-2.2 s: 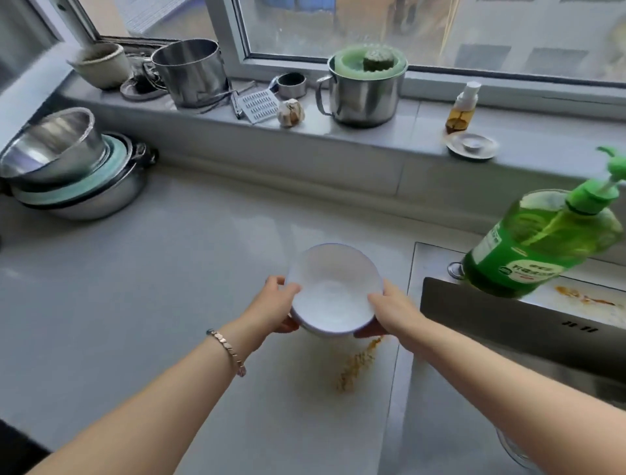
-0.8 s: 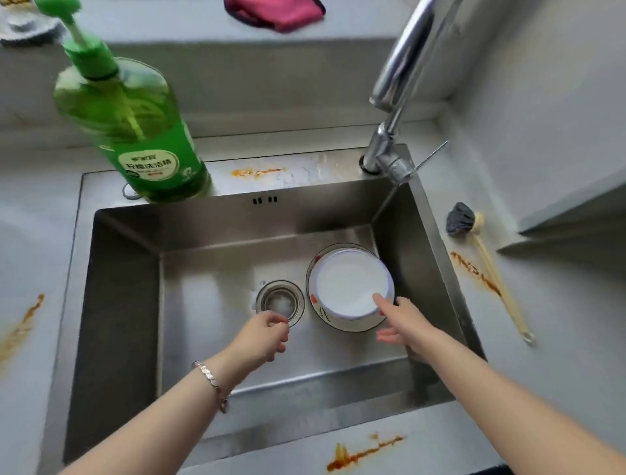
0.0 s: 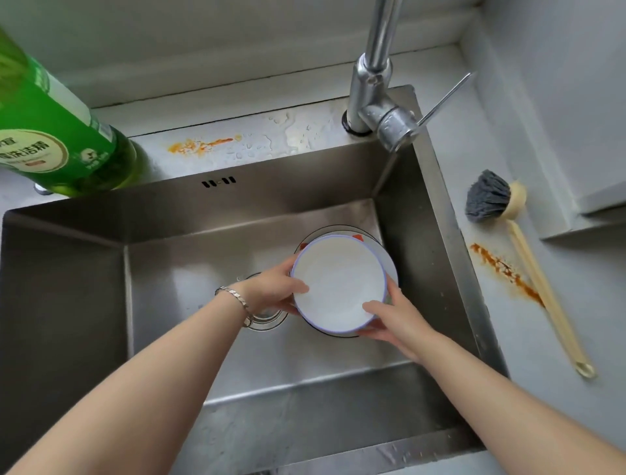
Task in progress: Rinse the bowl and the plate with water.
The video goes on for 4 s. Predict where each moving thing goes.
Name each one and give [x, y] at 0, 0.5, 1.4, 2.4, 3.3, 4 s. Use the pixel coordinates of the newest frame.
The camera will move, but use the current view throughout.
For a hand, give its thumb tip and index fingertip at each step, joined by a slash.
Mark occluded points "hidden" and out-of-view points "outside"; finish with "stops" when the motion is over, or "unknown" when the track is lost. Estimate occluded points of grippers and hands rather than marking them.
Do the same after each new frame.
stack of large blue-rimmed white bowls: [339, 283] [302, 295] hidden hidden hidden outside
left hand: [306, 289]/[319, 259] [254, 315]/[267, 248] unknown
right hand: [364, 308]/[373, 270] [350, 312]/[345, 246] unknown

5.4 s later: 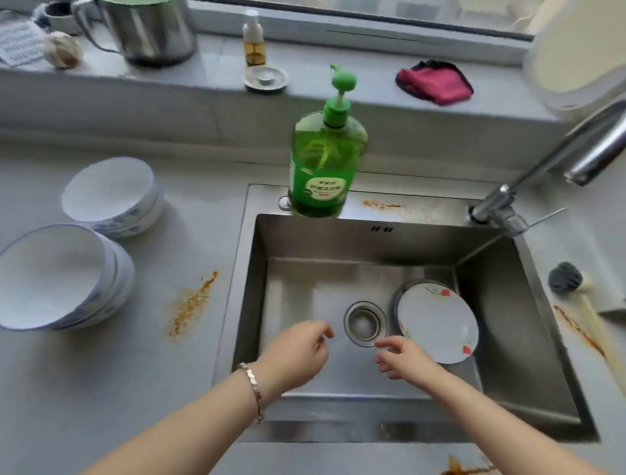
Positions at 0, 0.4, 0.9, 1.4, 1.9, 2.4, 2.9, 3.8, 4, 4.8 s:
stack of white plates with orange flowers: [436, 321] [436, 321] [432, 323] [440, 309] [422, 267] [411, 244] [420, 238] [373, 354] [311, 371] [91, 428]
left hand: [323, 335]/[334, 327] [403, 331]/[399, 318] [396, 310]/[392, 303] [393, 323]/[391, 304] [356, 293]/[350, 275] [332, 277]/[327, 263] [339, 274]/[338, 257] [326, 394]/[313, 354] [254, 417]/[243, 367] outside/[32, 438]
right hand: [379, 356]/[374, 348] [477, 346]/[479, 352] [464, 349]/[459, 342] [485, 319]/[479, 315] [490, 272]/[480, 254] [485, 243]/[483, 211] [497, 242]/[509, 204] [425, 320]/[418, 334] [363, 322]/[361, 341] [151, 370]/[156, 385]

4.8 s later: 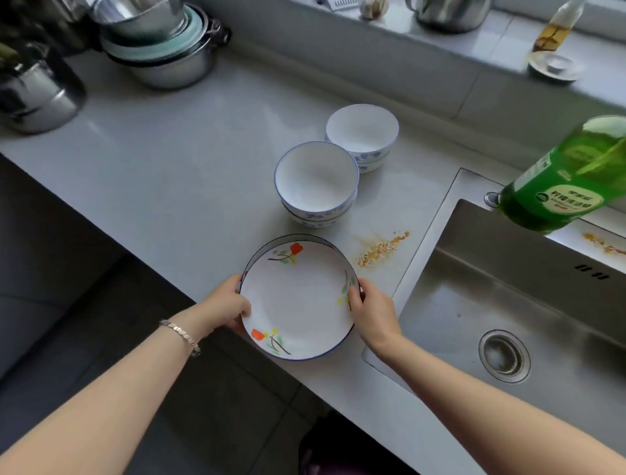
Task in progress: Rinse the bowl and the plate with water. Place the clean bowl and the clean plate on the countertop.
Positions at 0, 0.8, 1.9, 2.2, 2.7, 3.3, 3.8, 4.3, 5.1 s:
stack of white plates with orange flowers: [298, 298] [295, 285] stops
left hand: [245, 311]/[252, 282] [278, 293]/[274, 257] outside outside unknown
right hand: [351, 281]/[346, 295] [359, 306]/[360, 294] outside outside unknown

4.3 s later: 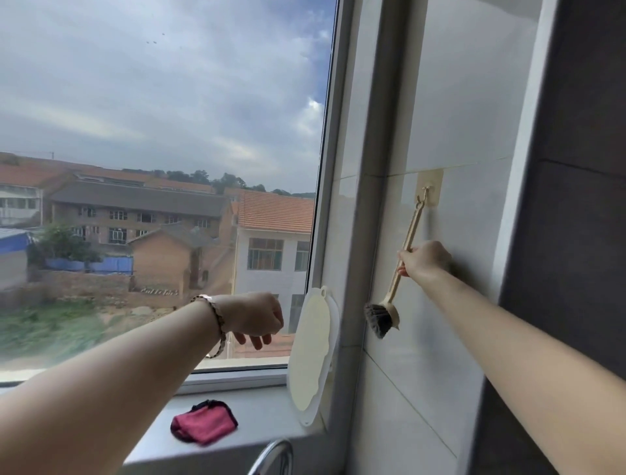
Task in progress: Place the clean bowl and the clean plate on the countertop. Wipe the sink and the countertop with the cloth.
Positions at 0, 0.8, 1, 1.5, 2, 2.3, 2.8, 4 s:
green dish soap pump bottle: outside outside outside outside [107, 400] [129, 388] [135, 387] [122, 404]
red cloth with black trim: [203, 422] [203, 422] [203, 422] [203, 422] [203, 422] [203, 422] [203, 422] outside
left hand: [277, 323]/[283, 327] outside outside outside [118, 315]/[109, 320] [135, 324]/[125, 329] [143, 356]/[124, 342] outside
right hand: [397, 252]/[403, 262] outside outside outside [165, 442]/[162, 450] [177, 431]/[177, 438] [177, 431]/[171, 438] outside

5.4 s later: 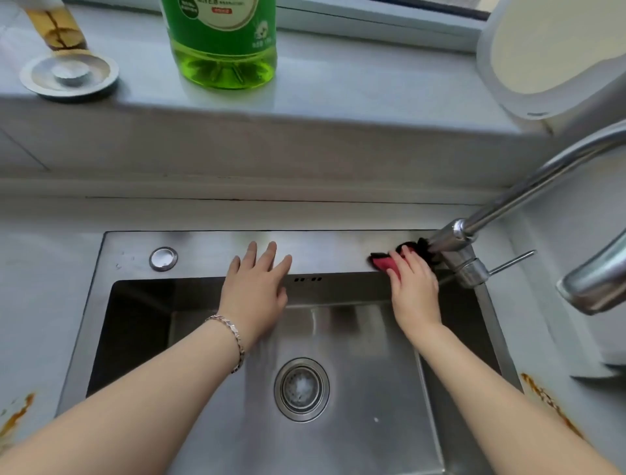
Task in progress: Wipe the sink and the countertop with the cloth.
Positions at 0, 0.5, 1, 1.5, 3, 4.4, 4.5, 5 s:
red cloth with black trim: [401, 260] [393, 234] [529, 337] [478, 229] [589, 447] outside outside outside
left hand: [283, 281]/[288, 251] [286, 287]/[290, 251] [365, 304]/[367, 271] [399, 302]/[403, 259] [411, 474]/[399, 453] outside outside outside
right hand: [390, 265]/[390, 249] [384, 237]/[390, 220] [525, 324]/[530, 308] [465, 226]/[460, 207] [597, 462]/[571, 435] outside outside outside

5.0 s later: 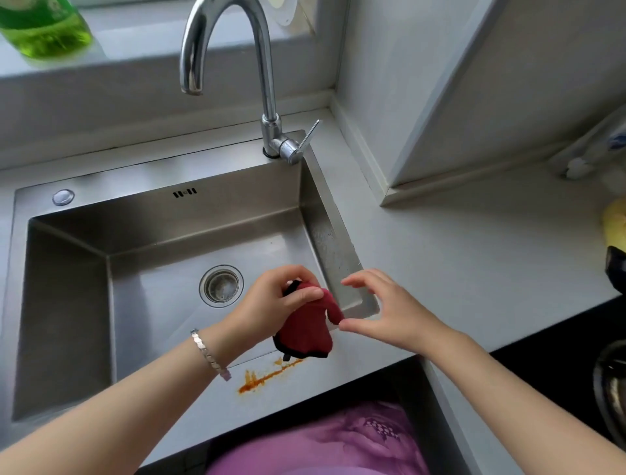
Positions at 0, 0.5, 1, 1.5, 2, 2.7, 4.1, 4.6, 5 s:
red cloth with black trim: [307, 323] [359, 317] [393, 315] [275, 357] [297, 356] [114, 414] outside outside outside
left hand: [323, 289]/[321, 291] [330, 316]/[327, 303] [211, 357]/[217, 338] [105, 396]/[109, 399] [112, 391]/[104, 399] outside outside outside outside
right hand: [336, 323]/[335, 292] [365, 293]/[357, 297] [371, 316]/[388, 287] [249, 356]/[269, 325] [284, 351]/[293, 325] [79, 435]/[92, 403] outside outside [0, 297]/outside

